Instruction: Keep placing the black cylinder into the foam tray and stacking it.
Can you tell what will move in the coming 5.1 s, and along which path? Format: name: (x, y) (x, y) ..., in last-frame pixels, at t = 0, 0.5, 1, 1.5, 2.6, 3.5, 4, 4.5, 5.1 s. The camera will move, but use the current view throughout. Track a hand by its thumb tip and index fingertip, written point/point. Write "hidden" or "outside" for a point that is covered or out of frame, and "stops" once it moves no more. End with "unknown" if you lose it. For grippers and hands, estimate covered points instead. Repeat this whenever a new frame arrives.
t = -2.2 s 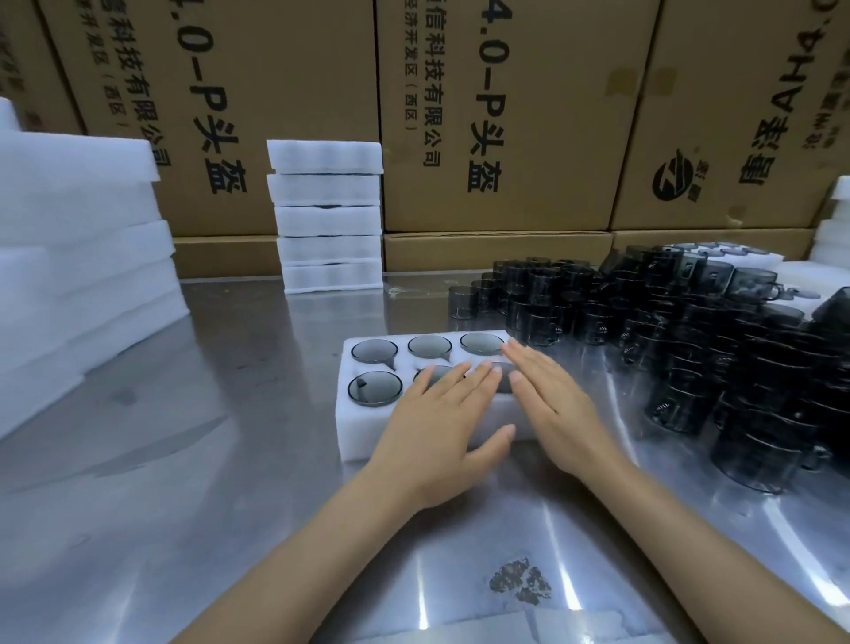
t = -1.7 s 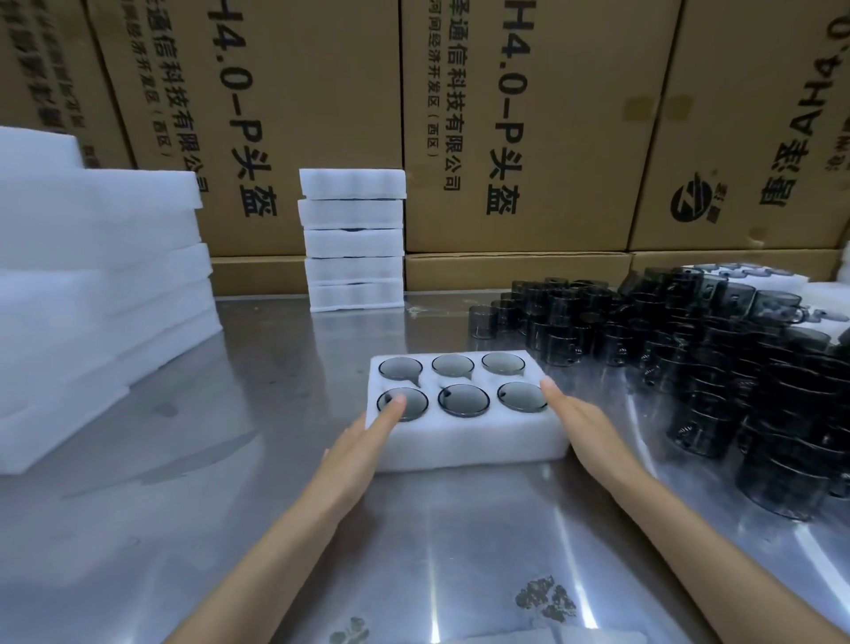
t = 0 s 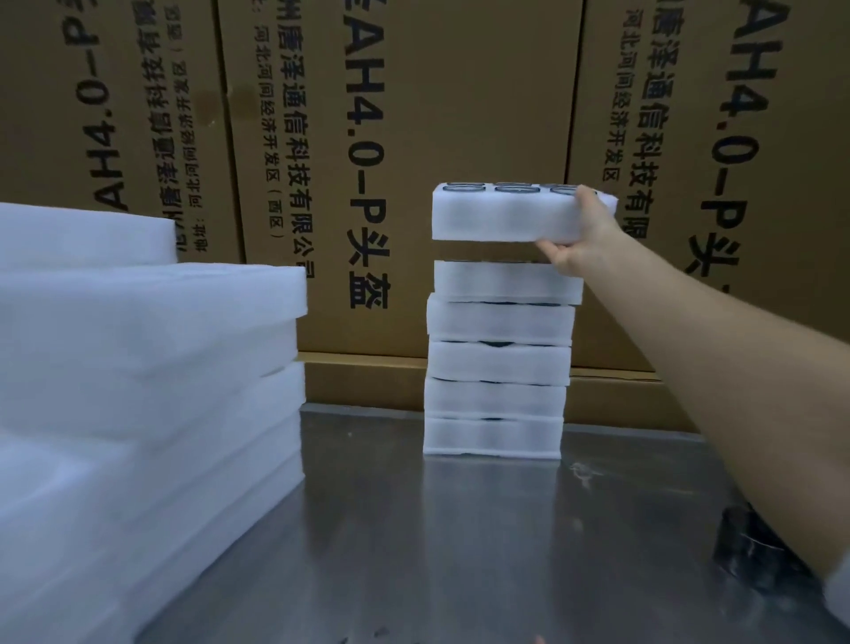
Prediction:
white six-hole foam tray: (53, 485) (53, 485) (53, 485) (53, 485) (53, 485) outside outside outside outside

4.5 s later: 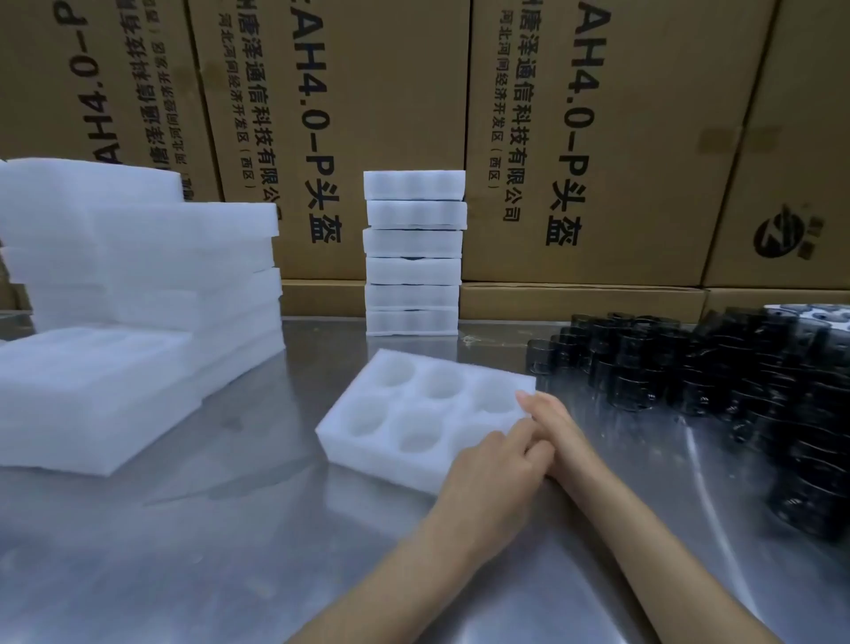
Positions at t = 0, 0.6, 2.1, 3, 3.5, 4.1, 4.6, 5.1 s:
white six-hole foam tray: (425, 418) (489, 441) (525, 468) (523, 475) (520, 471) stops
smoky black glass cup: hidden hidden (586, 348) (470, 394) (456, 391) (457, 404) (456, 405) (456, 415)
left hand: (527, 470)/(538, 451) (398, 383)/(434, 405) (439, 427)/(450, 398) (436, 414)/(437, 382) (421, 395)/(445, 391) (422, 393)/(446, 407) (446, 408)/(462, 384) (450, 421)/(472, 415)
right hand: (513, 392)/(513, 399) (571, 400)/(560, 411) (588, 332)/(591, 344) (448, 377)/(472, 359) (436, 363)/(453, 370) (457, 377)/(459, 400) (467, 403)/(462, 366) (456, 415)/(455, 394)

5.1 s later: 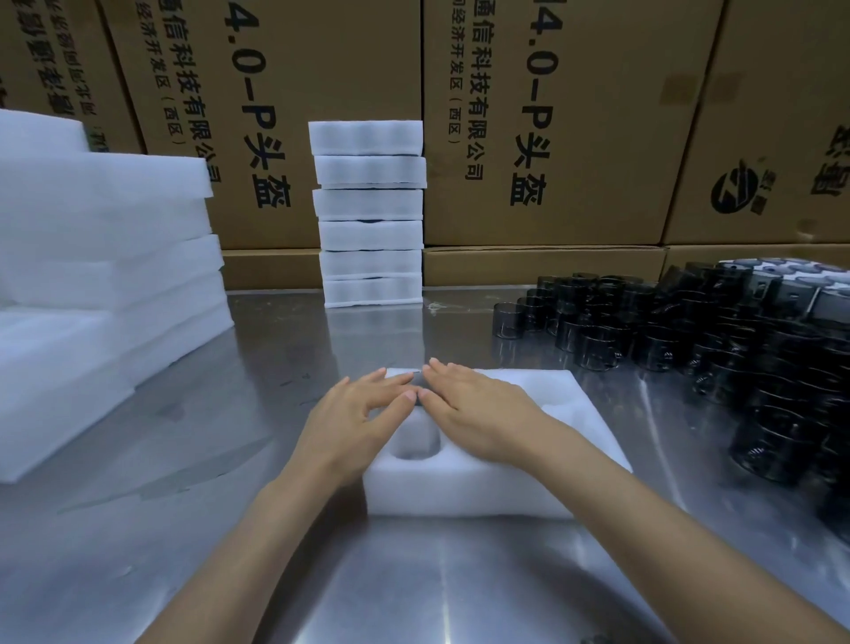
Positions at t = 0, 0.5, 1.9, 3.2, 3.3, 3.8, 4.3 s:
smoky black glass cup: hidden hidden (614, 328) (486, 375) (486, 375) (479, 383) (473, 390)
left hand: (412, 394)/(435, 385) (402, 404)/(425, 381) (393, 395)/(415, 396) (428, 404)/(438, 357) (454, 404)/(453, 343) (484, 415)/(472, 353) (489, 419)/(479, 373)
right hand: (418, 386)/(418, 363) (424, 394)/(422, 361) (582, 321)/(620, 293) (489, 354)/(494, 305) (485, 359)/(485, 310) (478, 372)/(470, 336) (470, 392)/(467, 362)

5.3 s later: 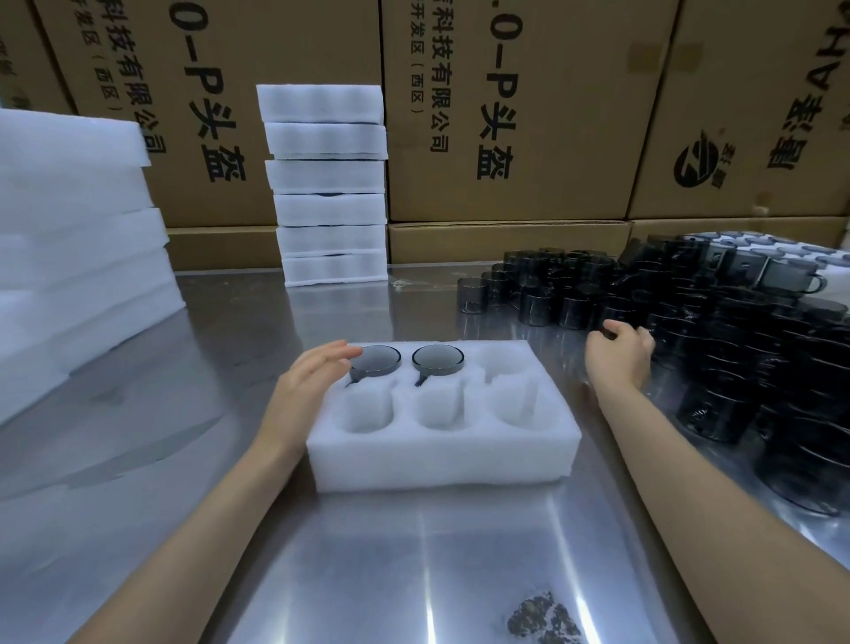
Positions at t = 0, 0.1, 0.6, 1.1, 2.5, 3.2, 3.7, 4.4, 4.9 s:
smoky black glass cup: (614, 327) (613, 325) (599, 335) (569, 355) (507, 349) (504, 361) (494, 368) (508, 360) (508, 360)
left hand: (346, 359)/(362, 348) (347, 360)/(364, 348) (349, 362)/(367, 344) (349, 366)/(365, 347) (351, 364)/(371, 350) (505, 369)/(501, 331) (503, 395)/(498, 351) (474, 402)/(468, 412) (474, 403)/(471, 413)
right hand: (602, 336)/(607, 323) (599, 334)/(608, 321) (593, 345)/(580, 325) (581, 345)/(584, 328) (500, 354)/(508, 308) (510, 350)/(492, 308) (497, 368)/(485, 335) (621, 341)/(632, 320) (647, 351)/(657, 336)

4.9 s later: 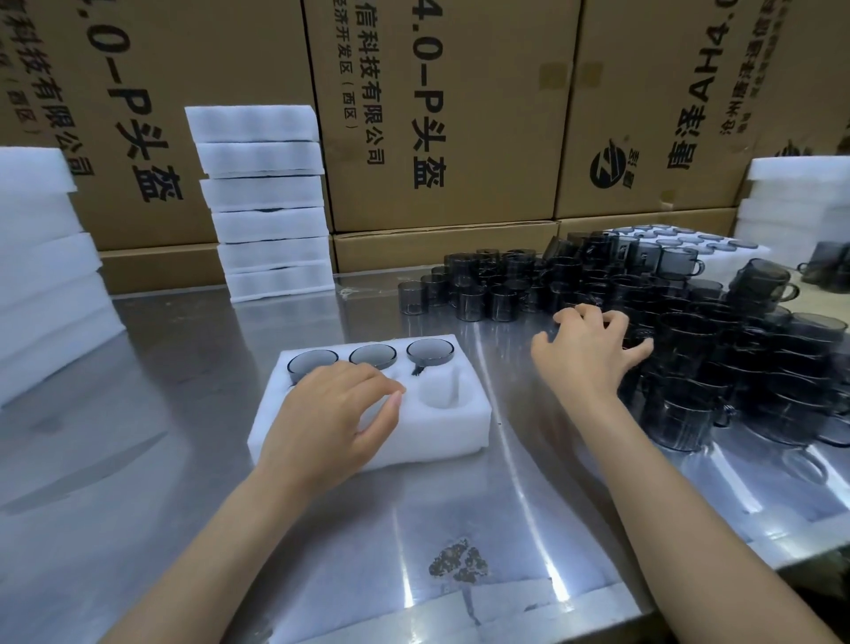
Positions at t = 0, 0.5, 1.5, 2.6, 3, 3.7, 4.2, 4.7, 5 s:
smoky black glass cup: (574, 332) (573, 322) (394, 367) (330, 345) (281, 359) (268, 393) (269, 400) (286, 409) (296, 406)
left hand: (396, 390)/(399, 400) (393, 389)/(396, 404) (383, 403)/(401, 359) (306, 393)/(282, 331) (317, 388)/(300, 334) (304, 420)/(303, 374) (315, 425)/(305, 335) (323, 454)/(319, 363) (326, 451)/(324, 366)
right hand: (552, 335)/(562, 321) (590, 330)/(565, 295) (362, 407)/(332, 421) (309, 338)/(360, 316) (275, 382)/(302, 317) (284, 412)/(285, 362) (298, 398)/(297, 342) (308, 409)/(308, 369) (299, 411)/(306, 370)

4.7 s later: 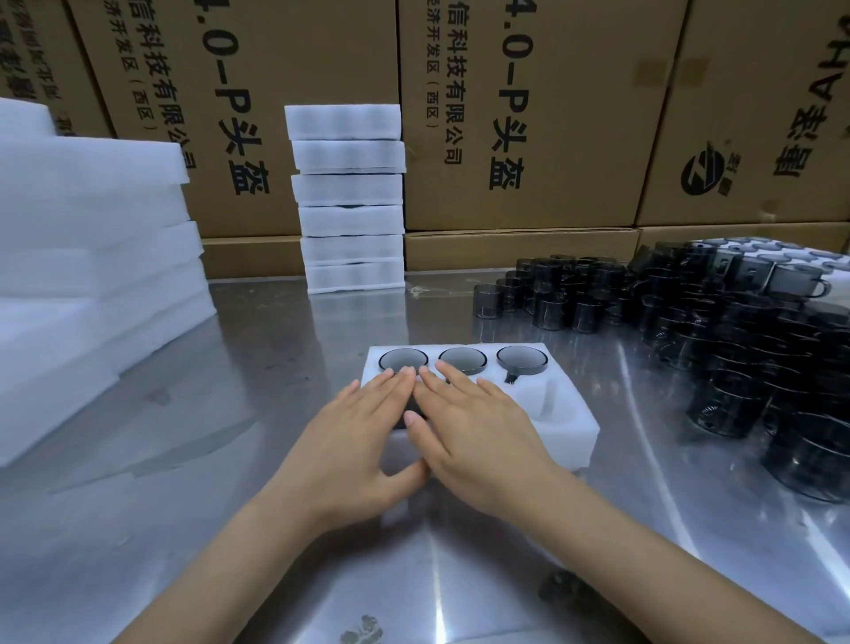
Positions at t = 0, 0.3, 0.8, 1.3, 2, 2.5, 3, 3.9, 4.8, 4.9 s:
white six-hole foam tray: (475, 409) (475, 409) (477, 408) (478, 395) (476, 391) (473, 394) stops
smoky black glass cup: (406, 409) (415, 407) (421, 391) (421, 391) (421, 391) (421, 391) (421, 391) (421, 391) hidden hidden
smoky black glass cup: hidden hidden hidden (631, 370) (596, 345) (523, 368) (527, 362) (470, 362) (476, 368) (475, 369)
left hand: (430, 457)/(418, 362) (430, 454)/(422, 366) (441, 453)/(426, 383) (445, 433)/(434, 373) (443, 432)/(434, 371) (444, 432)/(433, 369) (446, 431)/(434, 367) (483, 388)/(454, 323) (475, 394)/(461, 342) (475, 394)/(466, 342)
right hand: (409, 408)/(405, 367) (401, 410)/(403, 368) (592, 360)/(596, 345) (601, 364)/(591, 364) (567, 346)/(594, 320) (494, 340)/(512, 340) (529, 383)/(502, 313) (460, 371)/(466, 331) (441, 379)/(495, 364) (442, 379)/(498, 366)

